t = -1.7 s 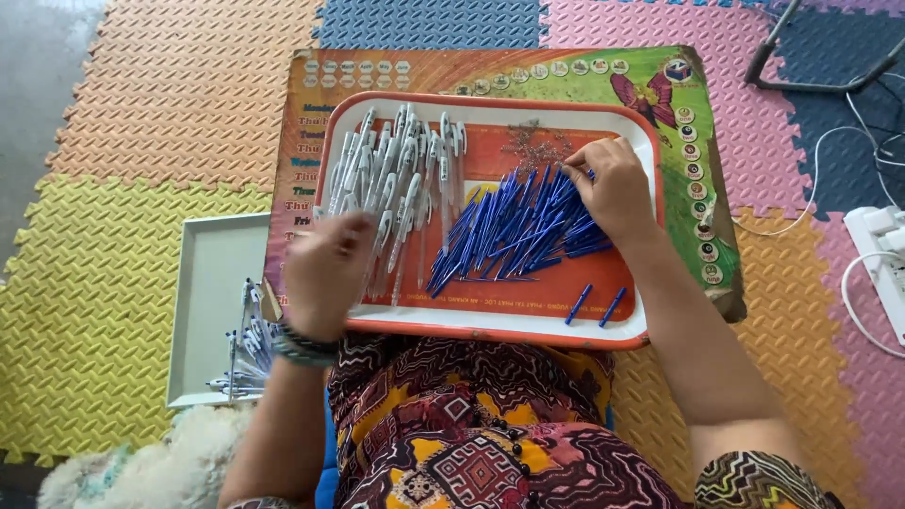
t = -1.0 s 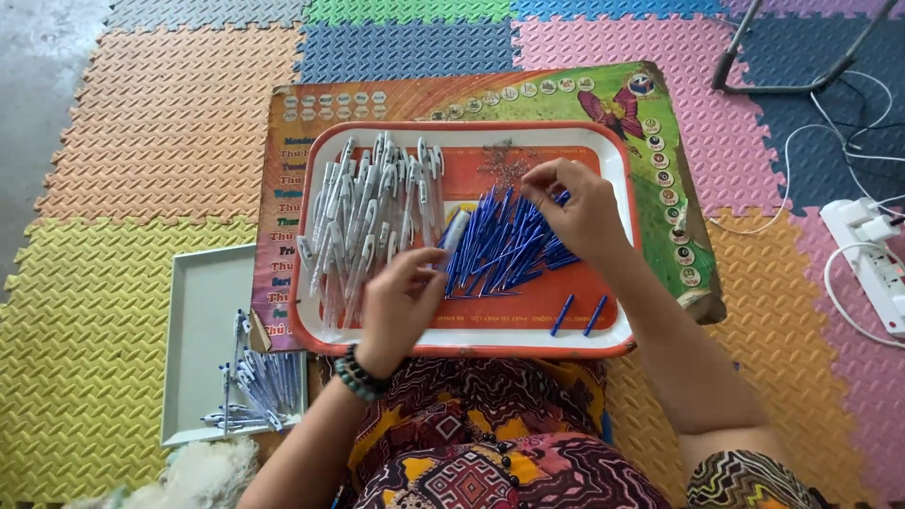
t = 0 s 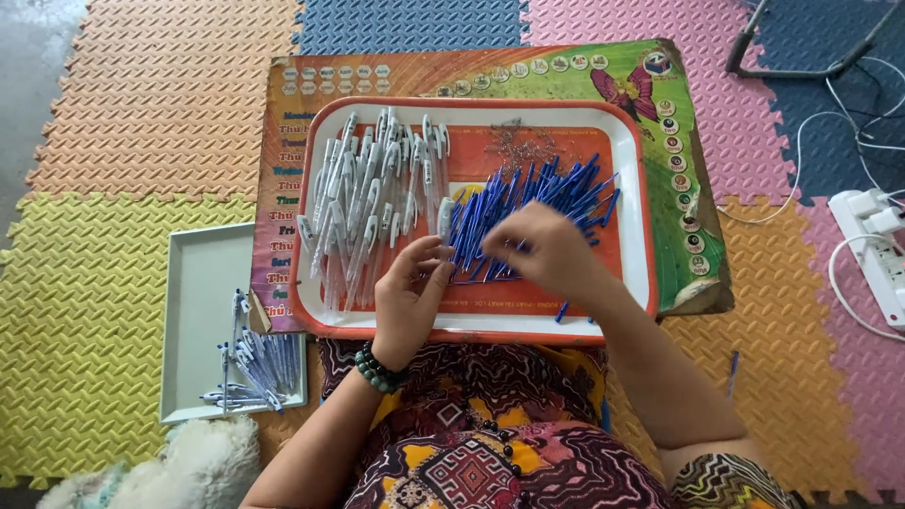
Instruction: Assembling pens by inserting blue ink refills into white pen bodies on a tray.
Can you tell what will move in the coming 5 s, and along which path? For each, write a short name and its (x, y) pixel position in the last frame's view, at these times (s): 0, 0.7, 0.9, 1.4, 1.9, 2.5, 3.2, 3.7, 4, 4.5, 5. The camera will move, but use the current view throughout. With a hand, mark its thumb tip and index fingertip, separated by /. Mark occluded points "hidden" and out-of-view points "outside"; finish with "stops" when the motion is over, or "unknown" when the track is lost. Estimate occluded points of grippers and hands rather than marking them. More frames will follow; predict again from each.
white and clear pen body: (444, 230) (455, 236) (468, 241) (472, 248) (472, 244) (464, 234) (469, 237) (477, 245) stops
thin blue ink refill: hidden (527, 205) (521, 179) (537, 168) hidden hidden hidden hidden hidden hidden hidden
short blue pen plunger: (564, 308) (564, 308) (564, 308) (564, 308) (564, 308) (537, 260) (501, 199) (515, 205) (513, 206) (508, 210) (505, 215)
left hand: (445, 264)/(437, 238) (452, 267)/(447, 243) (458, 271)/(458, 247) (460, 275)/(464, 250) (460, 275)/(460, 249) (459, 274)/(457, 240) (454, 274)/(456, 246) (458, 272)/(466, 251) stops
right hand: (488, 252)/(486, 248) (513, 227)/(515, 206) (525, 191)/(542, 139) (536, 175)/(567, 134) (559, 253)/(560, 251) (551, 240)/(550, 228) (528, 202)/(523, 194) (528, 198)/(523, 183) (525, 198)/(524, 185) (511, 207)/(506, 194) (506, 213)/(504, 211)

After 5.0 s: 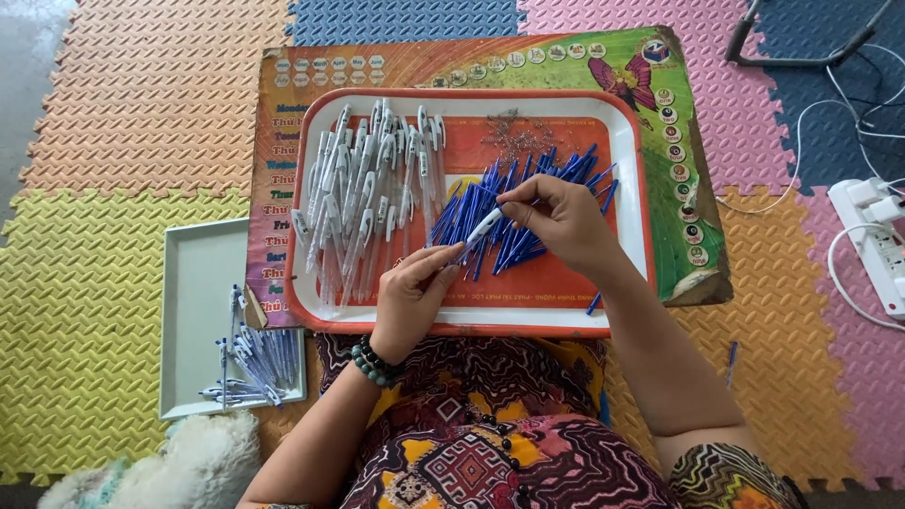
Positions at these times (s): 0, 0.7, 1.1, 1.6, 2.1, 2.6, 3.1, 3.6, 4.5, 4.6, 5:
white and clear pen body: (477, 236) (478, 238) (479, 238) (156, 270) hidden hidden hidden hidden hidden hidden hidden
thin blue ink refill: hidden hidden hidden hidden hidden hidden hidden hidden hidden (493, 179) (512, 160)
left hand: (456, 266)/(463, 246) (461, 269)/(467, 248) (458, 269)/(467, 249) (171, 302)/(165, 288) (196, 269)/(179, 257) (416, 263)/(403, 245) (420, 246)/(406, 232) (449, 253)/(451, 231) (459, 268)/(461, 244) (454, 268)/(456, 241) (452, 278)/(459, 241)
right hand: (504, 205)/(502, 203) (504, 209)/(501, 208) (507, 213)/(501, 205) (558, 155)/(558, 150) (528, 167)/(534, 166) (531, 153)/(530, 148) (528, 154)/(525, 150) (524, 161)/(531, 149) (493, 192)/(491, 187) (501, 178)/(503, 167) (519, 162)/(526, 119)

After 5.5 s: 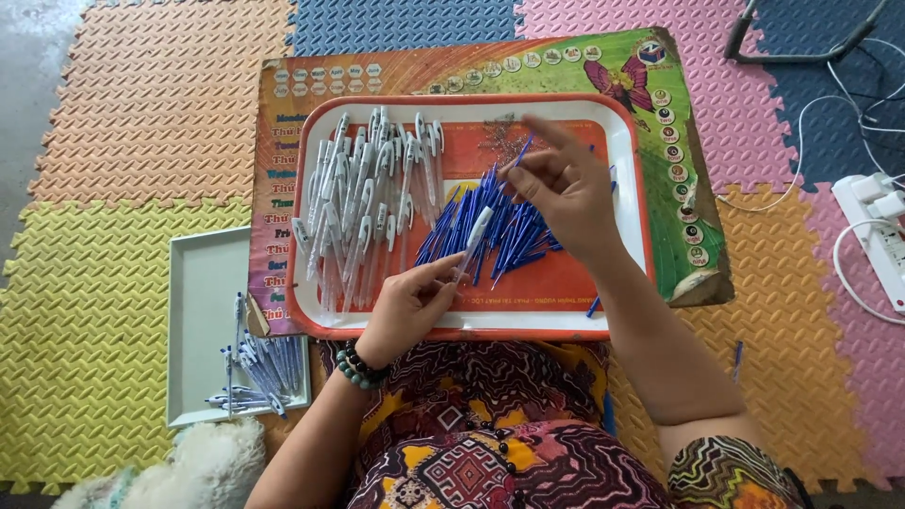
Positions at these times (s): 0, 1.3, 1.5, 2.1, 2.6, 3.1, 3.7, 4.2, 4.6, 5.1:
short blue pen plunger: (594, 304) (533, 198) (520, 194) (497, 205) (503, 213) (504, 200) (501, 206) (498, 212) hidden hidden
right hand: (513, 173)/(527, 118) (532, 204)/(538, 173) (525, 190)/(533, 168) (511, 207)/(499, 200) (513, 206)/(499, 197) (517, 191)/(515, 179) (509, 201)/(502, 194) (503, 209)/(501, 202) (503, 210)/(500, 208) (504, 213)/(498, 211)

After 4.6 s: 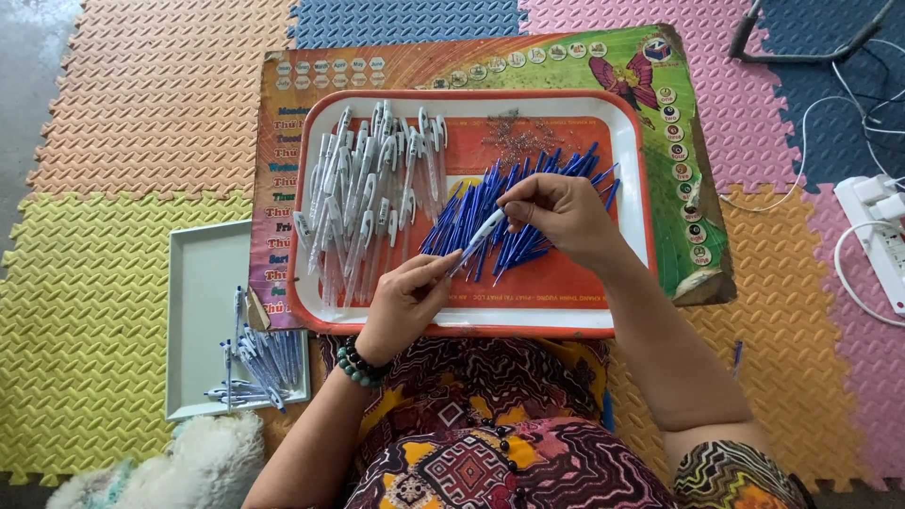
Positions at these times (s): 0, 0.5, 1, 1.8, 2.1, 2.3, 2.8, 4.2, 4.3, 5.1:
white and clear pen body: (479, 238) (479, 239) (479, 239) (234, 252) (156, 257) (196, 308) hidden hidden hidden hidden
left hand: (449, 279)/(462, 253) (447, 280)/(460, 253) (449, 283)/(462, 255) (338, 257)/(341, 227) (181, 298)/(167, 280) (205, 343)/(202, 328) (332, 222)/(334, 210) (469, 252)/(476, 229) (469, 253)/(475, 230) (459, 265)/(461, 244)
right hand: (507, 206)/(504, 204) (508, 209)/(502, 207) (503, 203)/(506, 213) (568, 132)/(568, 128) (573, 132)/(573, 129) (571, 130)/(580, 130) (569, 135)/(577, 129) (507, 186)/(515, 173) (507, 187)/(512, 175) (528, 224)/(521, 221)

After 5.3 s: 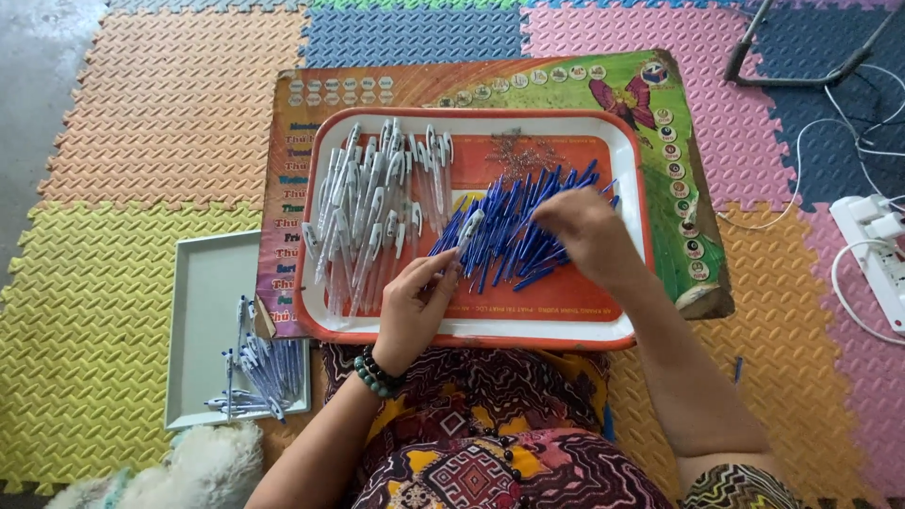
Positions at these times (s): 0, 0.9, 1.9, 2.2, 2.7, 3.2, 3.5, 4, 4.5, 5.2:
white and clear pen body: (465, 242) (479, 255) (459, 252) (462, 251) (462, 245) (472, 246) stops
short blue pen plunger: hidden hidden (608, 215) (607, 206) (531, 183) (501, 189) (500, 191) (499, 194) (495, 199) (488, 212)
right hand: (540, 221)/(531, 218) (547, 187)/(540, 189) (623, 192)/(622, 184) (606, 212)/(610, 191) (534, 197)/(524, 166) (510, 186)/(508, 162) (504, 189)/(504, 164) (506, 191)/(504, 168) (502, 191)/(502, 179) (492, 213)/(491, 208)

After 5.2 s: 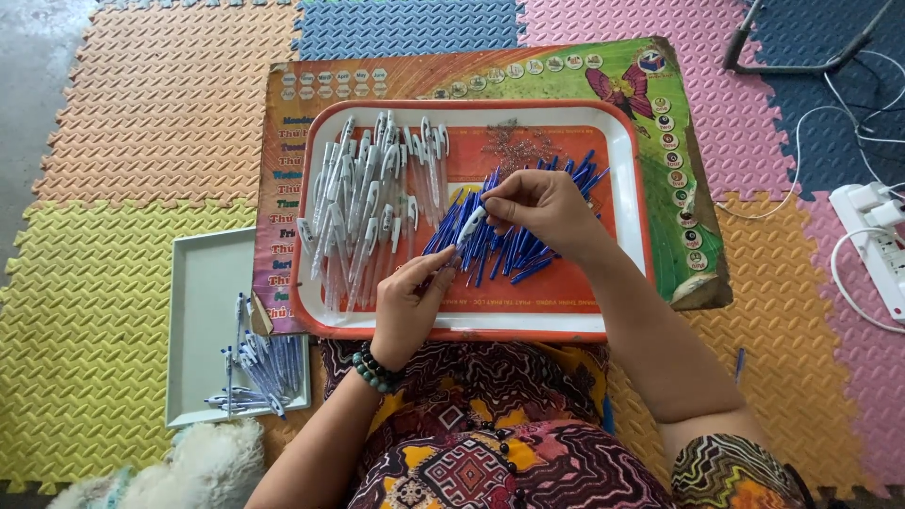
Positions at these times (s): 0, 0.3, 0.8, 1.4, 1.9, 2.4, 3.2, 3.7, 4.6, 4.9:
white and clear pen body: (468, 233) (469, 234) (470, 233) (188, 260) hidden hidden hidden hidden hidden hidden
thin blue ink refill: hidden hidden hidden hidden hidden hidden hidden hidden (523, 212) (540, 158)
left hand: (451, 268)/(455, 248) (453, 270)/(457, 250) (454, 270)/(458, 249) (215, 292)/(197, 276) (214, 275)/(195, 257) (411, 254)/(404, 246) (454, 269)/(458, 248) (456, 271)/(459, 250) stops
right hand: (489, 204)/(487, 200) (488, 206)/(488, 205) (486, 204)/(485, 203) (537, 157)/(544, 149) (543, 149)/(544, 141) (544, 139)/(545, 132) (474, 198)/(481, 185) (478, 210)/(479, 200) (529, 204)/(531, 207) (570, 134)/(567, 131)

